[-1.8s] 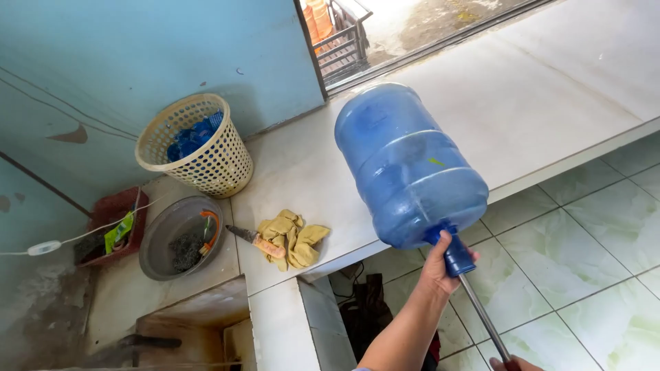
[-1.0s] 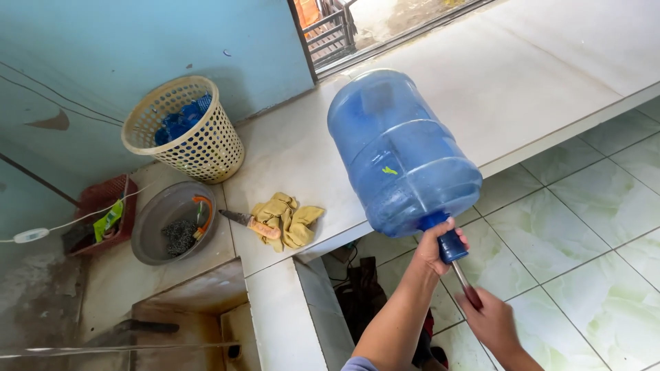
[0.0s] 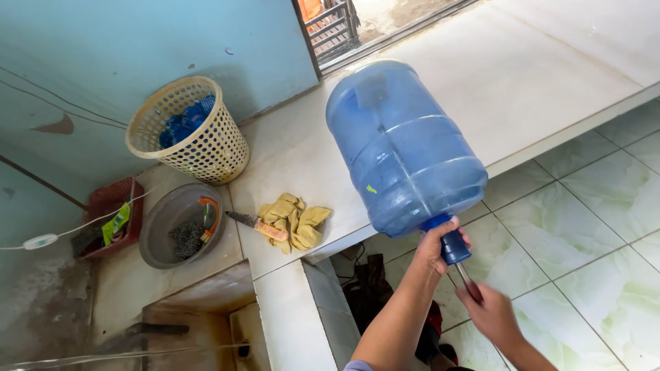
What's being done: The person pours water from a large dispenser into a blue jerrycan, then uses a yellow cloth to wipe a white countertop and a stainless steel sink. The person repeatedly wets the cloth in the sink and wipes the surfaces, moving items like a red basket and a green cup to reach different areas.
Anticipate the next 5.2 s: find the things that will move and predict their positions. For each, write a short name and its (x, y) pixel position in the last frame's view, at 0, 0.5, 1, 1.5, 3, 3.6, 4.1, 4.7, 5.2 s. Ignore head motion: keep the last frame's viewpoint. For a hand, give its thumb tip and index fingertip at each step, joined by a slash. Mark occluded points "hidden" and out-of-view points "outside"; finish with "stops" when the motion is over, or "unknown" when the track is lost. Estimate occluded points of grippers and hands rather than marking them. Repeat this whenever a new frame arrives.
translucent blue round water jug: (405, 150) (398, 154) (397, 148) (397, 149) (385, 151) (405, 141) (422, 67) (424, 52) hidden
long metal bottle brush: (431, 218) (428, 220) (425, 204) (431, 213) (429, 228) (453, 223) (424, 122) outside hidden
left hand: (458, 222)/(456, 223) (455, 228)/(455, 228) (449, 220)/(450, 220) (460, 223)/(454, 222) (445, 215)/(444, 217) (435, 176)/(440, 180) outside outside outside
right hand: (463, 294)/(473, 301) (464, 300)/(470, 308) (460, 283)/(472, 291) (462, 288)/(475, 299) (460, 307)/(473, 315) (474, 271)/(478, 261) (605, 104)/(583, 96) outside outside

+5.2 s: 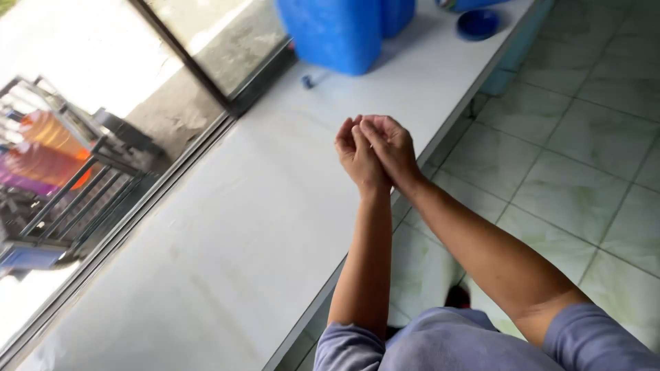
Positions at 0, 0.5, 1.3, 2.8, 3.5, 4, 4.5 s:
large dark blue screw cap: (478, 25) (478, 25) (478, 25) outside outside outside outside
left hand: (352, 126)/(347, 118) outside outside (447, 6)/(435, 11) outside outside outside
right hand: (362, 122)/(358, 120) outside outside (498, 2)/outside outside outside outside

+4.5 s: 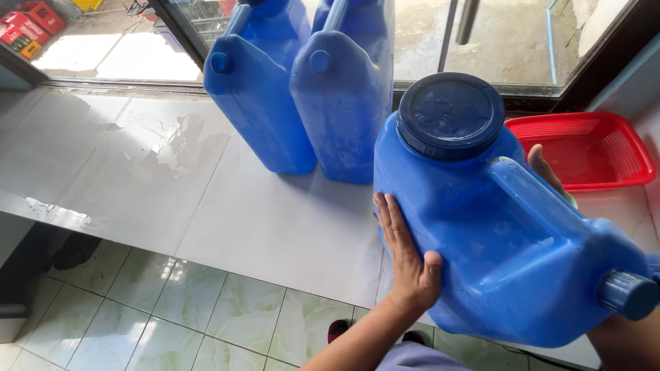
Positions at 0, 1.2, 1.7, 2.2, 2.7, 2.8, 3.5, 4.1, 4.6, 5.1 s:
blue jerrycan with dark spout cap: (495, 222) (249, 184) (163, 134) (163, 122) (159, 146) stops
large dark blue screw cap: (451, 113) (172, 104) (102, 52) (100, 40) (98, 37) (98, 37) (98, 37) hidden hidden hidden
blue jerrycan with light blue spout cap: (343, 93) (343, 93) (343, 93) (343, 93) (343, 93) (343, 93) (348, 133) (319, 217) (448, 210) (448, 210)
blue heat gun: (651, 291) (651, 291) (651, 291) (651, 291) (651, 291) (651, 291) (651, 291) (651, 291) (651, 291) outside
left hand: (443, 253)/(389, 198) (130, 210)/(123, 180) (64, 124)/(83, 102) (61, 111)/(77, 96) (94, 156)/(90, 128) (151, 154)/(152, 126) (337, 111)/(309, 69) (281, 227)/(229, 168) (343, 243)/(272, 198) (443, 207)/(402, 160)
right hand: (616, 168)/(578, 165) (281, 135)/(272, 142) (170, 92)/(163, 97) (170, 88)/(170, 95) (151, 137)/(169, 124) (191, 141)/(212, 125) (379, 118)/(400, 105) (303, 248)/(362, 213) outside (655, 297)/outside

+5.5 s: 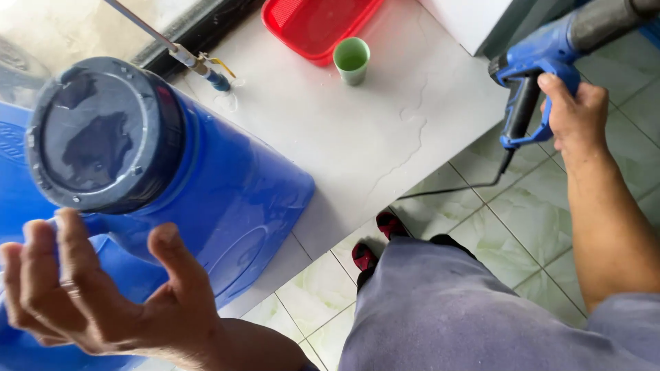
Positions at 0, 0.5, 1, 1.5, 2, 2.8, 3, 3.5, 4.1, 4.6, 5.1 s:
blue jerrycan with light blue spout cap: (196, 216) (196, 216) (196, 216) (196, 216) (196, 216) (196, 216) (196, 216) (196, 216) (196, 216) (196, 216) (144, 200)
large dark blue screw cap: (103, 134) (103, 134) (105, 125) (20, 127) outside (382, 177) (382, 183) (379, 182) (374, 169) stops
blue heat gun: (544, 60) (527, 88) (451, 95) (476, 97) (498, 91) (477, 86) (479, 87) (469, 95) (469, 95) (469, 95) hidden
left hand: (165, 223)/(77, 215) (158, 227)/(69, 213) (145, 177)/(40, 180) (118, 149)/outside (23, 271)/outside (410, 203)/(371, 156) (409, 207)/(372, 162) (406, 203)/(361, 162) (354, 168)/(322, 159) (62, 246)/outside (70, 198)/outside
right hand: (542, 78)/(546, 105) (516, 100)/(524, 118) (447, 114)/(458, 131) (465, 116)/(475, 136) (488, 104)/(495, 124) (470, 93)/(475, 114) (473, 94)/(476, 116) (499, 106)/(510, 116) (357, 112)/(382, 112) (231, 69)/(234, 70) (193, 55)/(197, 62)

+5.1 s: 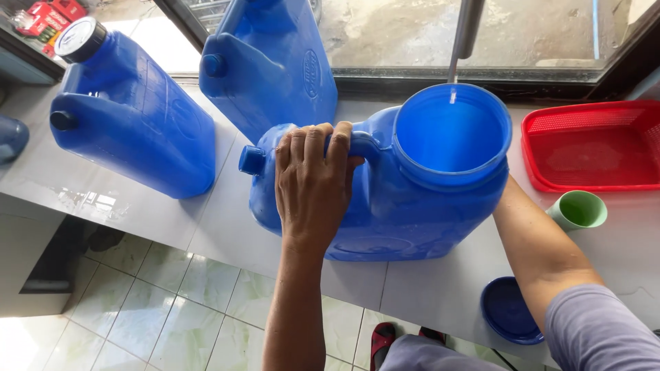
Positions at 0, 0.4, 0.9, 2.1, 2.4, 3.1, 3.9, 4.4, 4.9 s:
blue jerrycan with light blue spout cap: (387, 185) (388, 182) (386, 177) (336, 225) stops
left hand: (364, 152)/(345, 123) (364, 148)/(347, 120) (365, 147)/(351, 110) outside outside outside outside outside outside
right hand: (457, 103)/(452, 109) (454, 118)/(449, 122) (468, 128)/(461, 131) (87, 354)/(99, 339) (21, 312)/(28, 302) outside outside outside outside

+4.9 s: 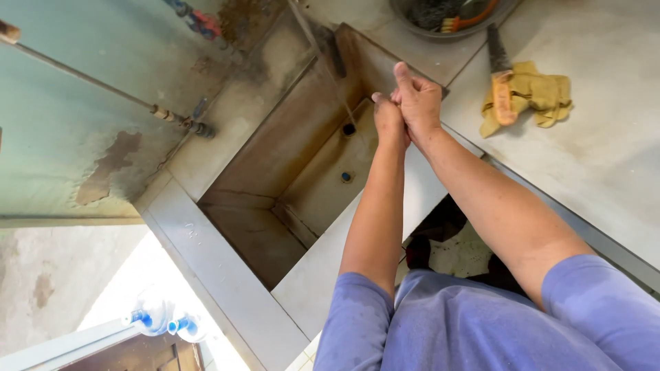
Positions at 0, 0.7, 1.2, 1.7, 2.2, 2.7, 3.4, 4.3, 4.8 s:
yellow cloth: (484, 101) (395, 97) outside outside hidden hidden hidden hidden hidden
left hand: (382, 88)/(396, 90) (393, 98)/(392, 100) outside outside unknown
right hand: (400, 67)/(396, 95) (405, 86)/(401, 86) outside outside outside unknown

